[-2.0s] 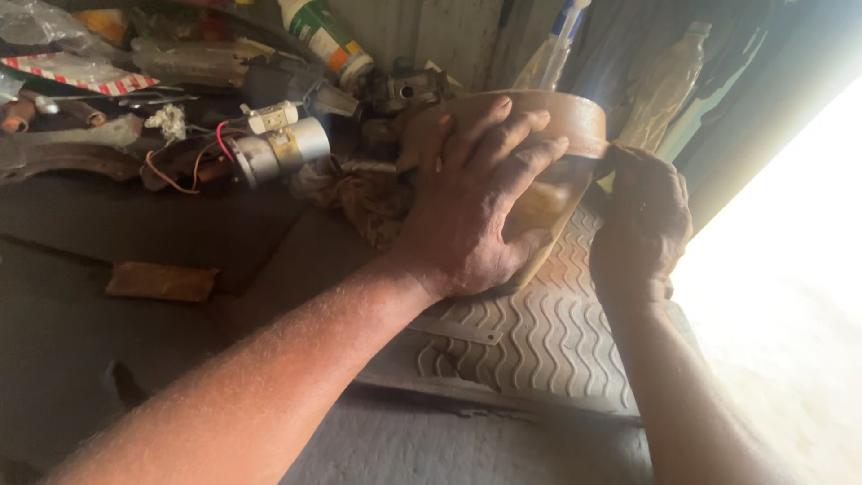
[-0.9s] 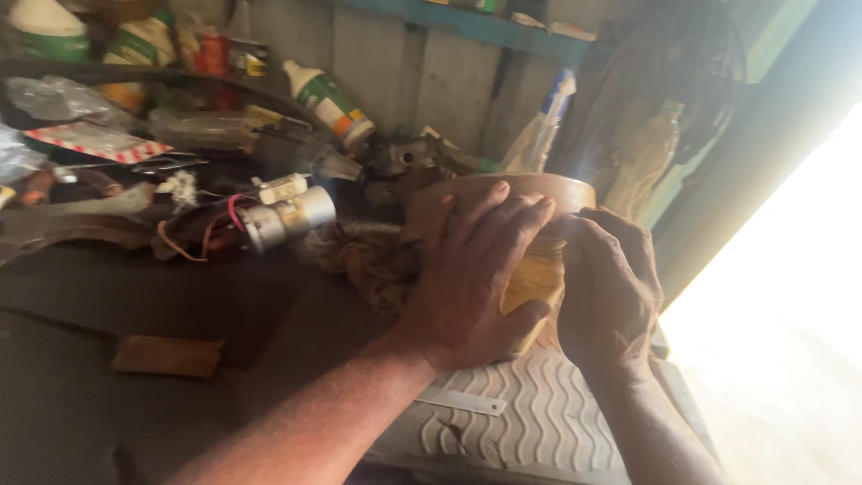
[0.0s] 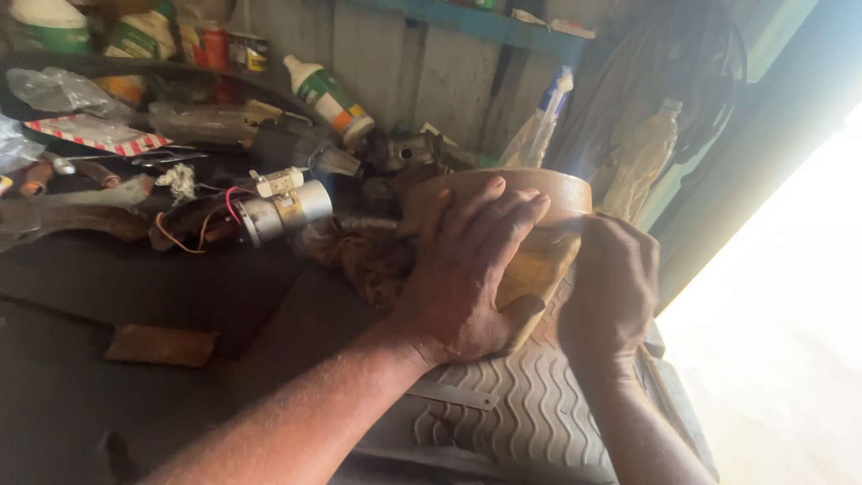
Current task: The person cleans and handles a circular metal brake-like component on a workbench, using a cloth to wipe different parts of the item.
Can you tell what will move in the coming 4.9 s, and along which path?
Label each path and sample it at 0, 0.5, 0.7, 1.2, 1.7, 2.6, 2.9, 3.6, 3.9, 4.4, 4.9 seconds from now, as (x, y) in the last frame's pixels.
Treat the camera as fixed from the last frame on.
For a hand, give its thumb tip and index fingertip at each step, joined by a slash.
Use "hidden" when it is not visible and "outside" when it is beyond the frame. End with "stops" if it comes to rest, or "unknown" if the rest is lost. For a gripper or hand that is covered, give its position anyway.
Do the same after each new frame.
curved brown metal brake shoe: (505, 195) (523, 195) (511, 203) (514, 202) (506, 203) (479, 180) (465, 182) (503, 204) (529, 218) (520, 211) (510, 205)
dirty brown cloth rag: (357, 256) (357, 256) (357, 256) (357, 256) (401, 268) (652, 245) (628, 252) (379, 272) (523, 95) (525, 158) (417, 214)
left hand: (533, 295)/(536, 194) (536, 273)/(518, 172) (462, 189)/(405, 153) (431, 174)/(423, 183) (429, 295)/(409, 242) (640, 247)/(634, 232) (602, 251)/(608, 228) (371, 208)/(378, 193) (621, 160)/(626, 126) (607, 249)/(606, 227) (428, 241)/(433, 190)
right hand: (589, 242)/(577, 218) (622, 250)/(612, 240) (618, 256)/(605, 241) (599, 263)/(591, 245) (601, 261)/(591, 247) (594, 264)/(588, 250) (584, 267)/(581, 246) stops

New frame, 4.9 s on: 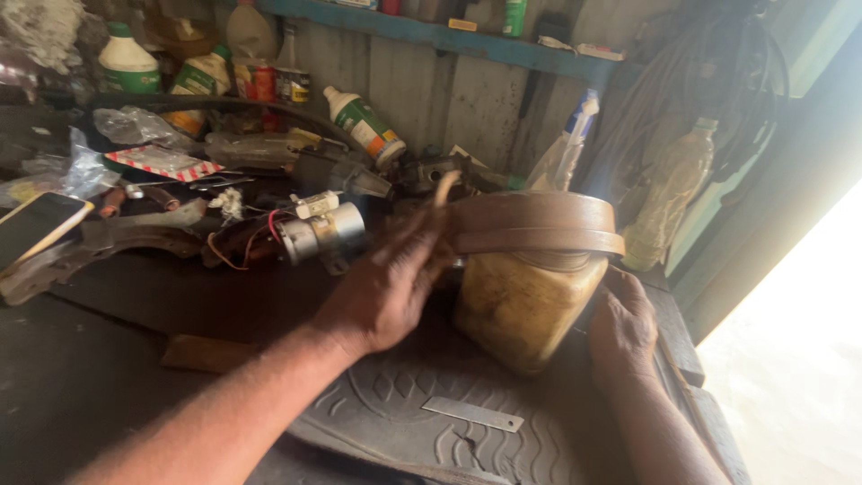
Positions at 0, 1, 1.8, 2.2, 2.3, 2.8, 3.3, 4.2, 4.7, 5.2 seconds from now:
curved brown metal brake shoe: (528, 224) (503, 213) (483, 214) (556, 224) (536, 224) (525, 226) (531, 226) (539, 217) (535, 226) (534, 227)
dirty brown cloth rag: (424, 236) (554, 192) (551, 195) (518, 259) (464, 249) (342, 264) (349, 269) stops
left hand: (437, 261)/(442, 212) (624, 289)/(639, 285) (624, 291)/(634, 280) (531, 264)/(544, 217) (465, 268)/(476, 219) (435, 188)/(418, 199) (436, 200)/(472, 229) (438, 207)/(472, 225) (437, 210)/(469, 223) (432, 213)/(467, 238)
right hand: (599, 286)/(600, 265) (603, 295)/(599, 299) (585, 283)/(596, 277) (589, 282)/(595, 263) (589, 283)/(594, 264) (597, 281)/(596, 264) (605, 284)/(604, 262) (628, 287)/(619, 283) (618, 290)/(608, 281) (630, 289)/(617, 276)

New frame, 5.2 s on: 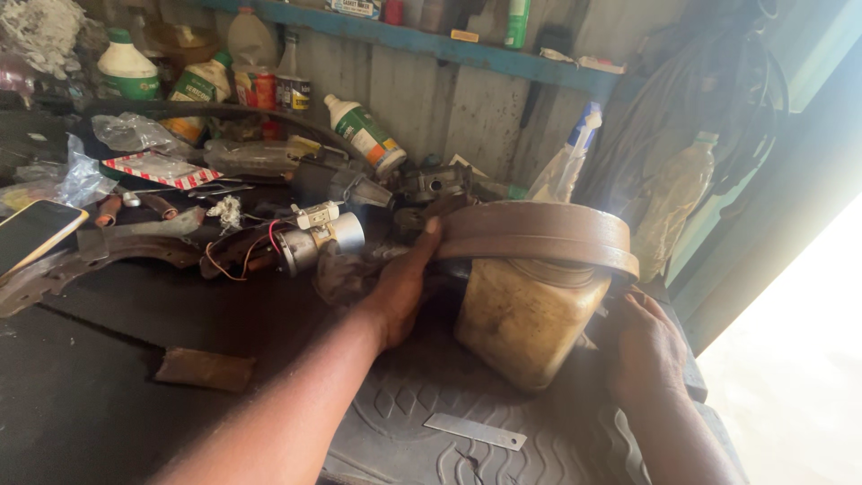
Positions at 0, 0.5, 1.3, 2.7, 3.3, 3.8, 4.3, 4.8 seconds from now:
curved brown metal brake shoe: (535, 234) (522, 232) (530, 235) (531, 238) (529, 235) (534, 234) (553, 229) (551, 237)
small dark sandpaper piece: hidden (624, 267) (662, 279) (627, 268) (632, 265) (623, 260) (625, 253) (629, 263)
left hand: (434, 220)/(468, 245) (427, 225)/(461, 241) (434, 227)/(464, 238) (437, 229)/(461, 237) (435, 231)/(460, 239) (453, 225)/(455, 207) (540, 274)/(558, 231) (543, 276)/(552, 237)
right hand: (629, 297)/(617, 284) (641, 268)/(646, 249) (667, 282)/(651, 269) (636, 277)/(641, 260) (630, 277)/(629, 259) (627, 280)/(635, 257) (608, 281)/(608, 252) (630, 276)/(634, 252)

